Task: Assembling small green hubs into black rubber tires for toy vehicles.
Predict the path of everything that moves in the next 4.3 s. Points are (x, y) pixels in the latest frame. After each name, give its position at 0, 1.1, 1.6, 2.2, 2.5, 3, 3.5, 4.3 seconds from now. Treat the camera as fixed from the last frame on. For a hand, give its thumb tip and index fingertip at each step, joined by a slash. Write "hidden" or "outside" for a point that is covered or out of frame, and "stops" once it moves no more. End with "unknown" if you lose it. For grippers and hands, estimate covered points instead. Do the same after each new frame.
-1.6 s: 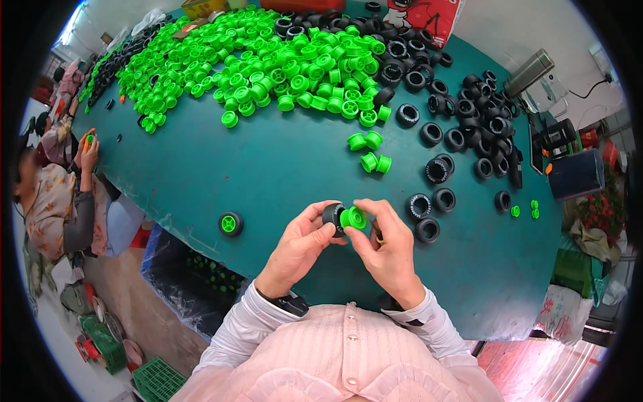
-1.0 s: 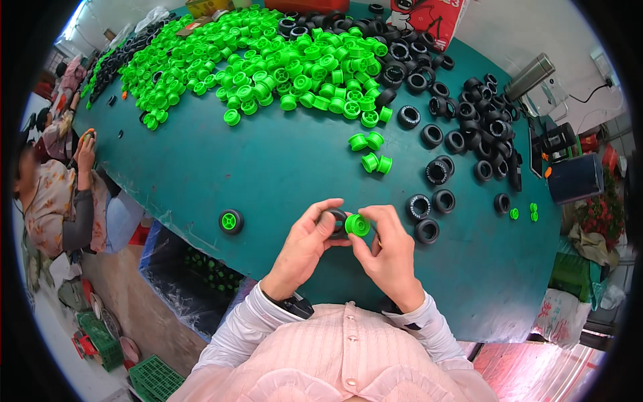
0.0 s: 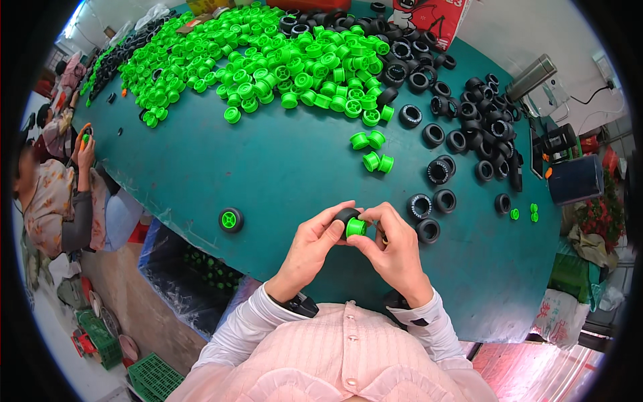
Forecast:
black rubber tire: (346, 218) (346, 221) (358, 202) (361, 210) (353, 208) (356, 216) stops
green plastic hub: (356, 228) (349, 227) (362, 208) (359, 216) (353, 209) (354, 220) (360, 220) (362, 222)
small yellow-handled pry tool: (384, 238) hidden (398, 219) (398, 226) (399, 231) (388, 222) (392, 218) (395, 217)
left hand: (343, 219)/(353, 202) (353, 229)/(356, 211) (358, 207)/(365, 184) (356, 214)/(363, 198) (345, 208)/(353, 187) (359, 224)/(359, 205) stops
right hand: (350, 237)/(364, 219) (345, 235)/(362, 217) (363, 219)/(375, 194) (362, 221)/(375, 207) (363, 223)/(375, 199) (360, 217)/(369, 208) (368, 212)/(371, 213) (369, 215)/(373, 213)

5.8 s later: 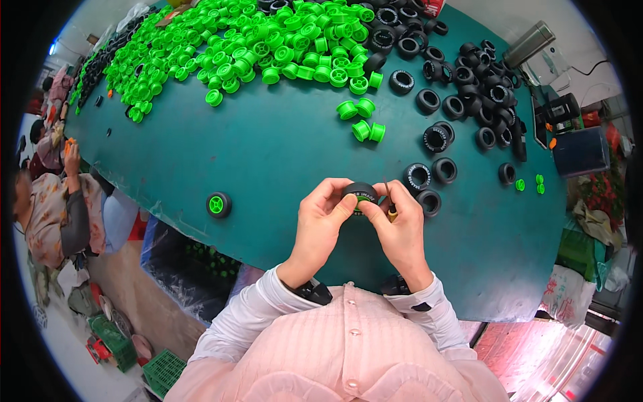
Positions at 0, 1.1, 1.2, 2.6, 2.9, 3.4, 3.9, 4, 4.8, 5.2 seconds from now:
black rubber tire: (360, 195) (352, 194) (354, 192) (362, 198) (360, 192) (363, 202) (361, 201) (361, 200) (334, 188) (323, 186)
green plastic hub: (360, 202) (354, 200) (355, 199) (362, 203) (359, 196) (363, 203) (360, 204) (360, 201) (334, 189) (323, 189)
small yellow-handled pry tool: (391, 209) (387, 210) (389, 208) (396, 203) (393, 200) (391, 188) (396, 206) (396, 207) (381, 215) (373, 220)
left hand: (351, 192)/(355, 184) (348, 192)/(352, 182) (348, 192)/(352, 183) (355, 198)/(358, 187) (350, 191)/(359, 185) (350, 199)/(359, 193) (347, 196)/(352, 187) (346, 195)/(353, 187) (327, 187)/(336, 160) (321, 182)/(329, 167)
right hand: (362, 204)/(374, 196) (356, 206)/(365, 194) (358, 205)/(366, 194) (371, 199)/(375, 191) (373, 193)/(371, 189) (373, 191)/(370, 193) (369, 199)/(376, 186) (370, 201)/(372, 190) (375, 199)/(383, 186) (368, 196)/(363, 194)

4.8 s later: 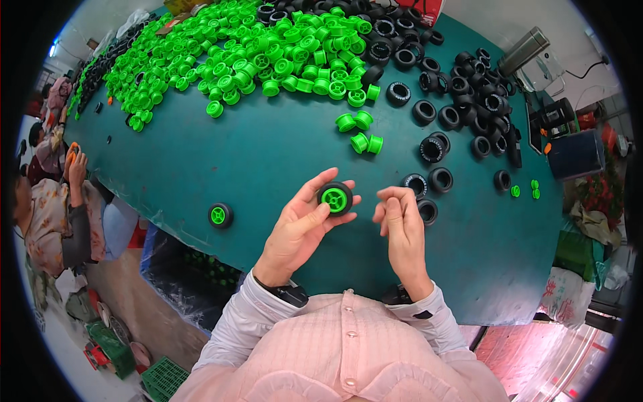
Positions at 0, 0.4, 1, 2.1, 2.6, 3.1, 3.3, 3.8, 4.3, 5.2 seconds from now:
black rubber tire: (335, 199) (324, 197) (325, 198) (325, 196) (333, 196) (337, 195) (339, 195) (338, 192) stops
small yellow-handled pry tool: (380, 225) (372, 229) (347, 207) (345, 203) (351, 200) hidden hidden hidden hidden hidden
left hand: (328, 199)/(336, 171) (321, 194)/(328, 178) (331, 198)/(330, 177) (334, 201)/(324, 179) (344, 200)/(336, 178) (346, 198)/(339, 179) (346, 202)/(345, 178) (349, 196)/(345, 173) (345, 195)/(337, 163) (345, 193)/(340, 165)
right hand: (374, 209)/(382, 196) (367, 207)/(362, 204) (350, 212)/(351, 214) (347, 210)/(347, 208) (354, 207)/(354, 205) (359, 200)/(356, 178) (361, 201)/(357, 179) (362, 202)/(356, 175) stops

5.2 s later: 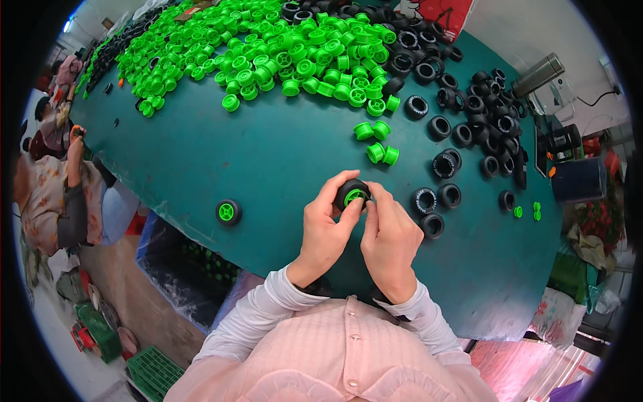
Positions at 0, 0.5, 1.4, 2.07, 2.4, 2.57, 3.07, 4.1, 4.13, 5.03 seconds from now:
black rubber tire: (353, 195) (349, 204) (349, 205) (328, 198) (329, 195) (330, 196) (336, 195) (352, 205) (352, 206) (357, 204)
green plastic hub: (355, 198) (353, 207) (350, 206) (330, 201) (333, 198) (334, 198) (341, 197) (352, 208) (352, 209) (358, 208)
small yellow-handled pry tool: hidden hidden (377, 219) (345, 203) (347, 200) (346, 199) (350, 198) (385, 210) (384, 211) (388, 208)
left hand: (359, 202)/(356, 173) (364, 213)/(368, 192) (334, 194)/(350, 186) (335, 198)/(334, 182) (338, 197)/(333, 177) (340, 198)/(333, 179) (343, 200)/(336, 178) (347, 203)/(352, 188) (347, 204)/(352, 189) (351, 210)/(353, 193)
right hand: (371, 209)/(374, 182) (367, 220)/(369, 188) (364, 212)/(364, 193) (350, 207)/(351, 206) (350, 205)/(353, 204) (351, 208)/(353, 201) (351, 202)/(357, 201) (360, 208)/(365, 203) stops

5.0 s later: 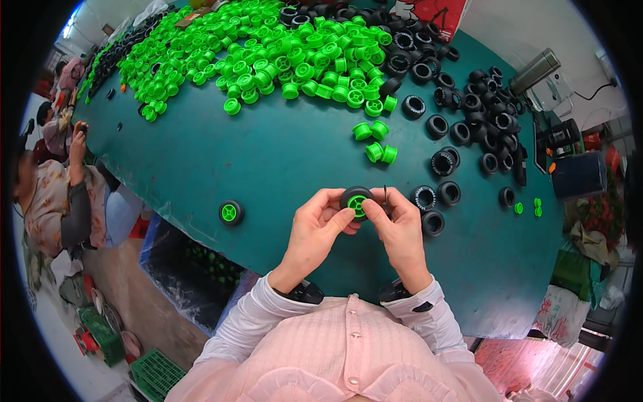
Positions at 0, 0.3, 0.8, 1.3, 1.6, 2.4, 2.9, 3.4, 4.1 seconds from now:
green plastic hub: (358, 206) (356, 210) (357, 206) (353, 221) (354, 220) (357, 209) (359, 213) (361, 209) (355, 212)
small yellow-handled pry tool: (387, 205) (384, 208) (387, 208) hidden hidden hidden hidden (387, 252) (383, 232)
right hand: (363, 203)/(365, 199) (361, 209)/(364, 201) (361, 206)/(362, 201) (356, 210)/(363, 204) (359, 207)/(364, 206) (363, 208)/(363, 197) (368, 211)/(367, 199) (376, 206)/(367, 198) (355, 220)/(363, 208)

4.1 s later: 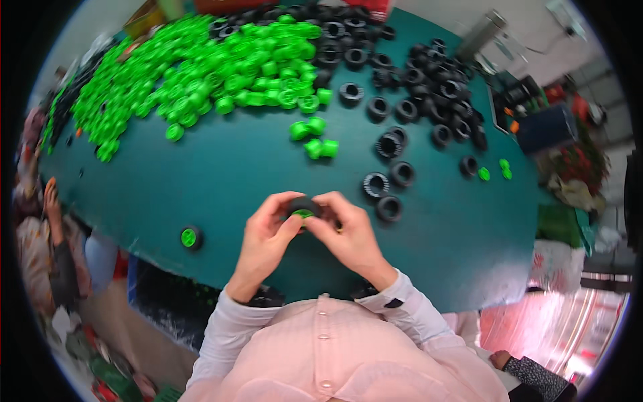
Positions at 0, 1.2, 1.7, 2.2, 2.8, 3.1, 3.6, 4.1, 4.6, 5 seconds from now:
black rubber tire: (303, 209) (302, 209) (288, 229) (247, 228) (204, 227) stops
green plastic hub: (302, 215) (303, 213) (286, 231) (246, 229) (204, 226) stops
small yellow-handled pry tool: (339, 228) hidden hidden hidden hidden (356, 216) (353, 223) (350, 231) (344, 224) hidden
black rubber tire: (376, 185) (376, 185) (376, 185) (376, 185) (376, 185) (376, 185) (377, 183) (296, 223) (304, 219) (299, 218)
green plastic hub: (314, 149) (314, 149) (314, 149) (314, 149) (311, 181) (331, 208) (368, 236) (314, 223) (314, 222) (305, 220)
left hand: (298, 213)/(301, 197) (302, 214)/(304, 200) (291, 213)/(296, 208) (232, 197)/(215, 179) (315, 191)/(313, 159) (326, 221)/(333, 177) (359, 196)/(382, 163) (283, 222)/(301, 202) (320, 228)/(318, 203) (306, 223)/(307, 203)
right hand: (307, 222)/(314, 208) (308, 219)/(313, 213) (309, 229)/(314, 226) (336, 202)/(337, 194) (348, 207)/(350, 197) (331, 209)/(330, 199) (367, 243)/(376, 225) (318, 230)/(320, 206) (318, 231)/(318, 205) (328, 253)/(332, 218)

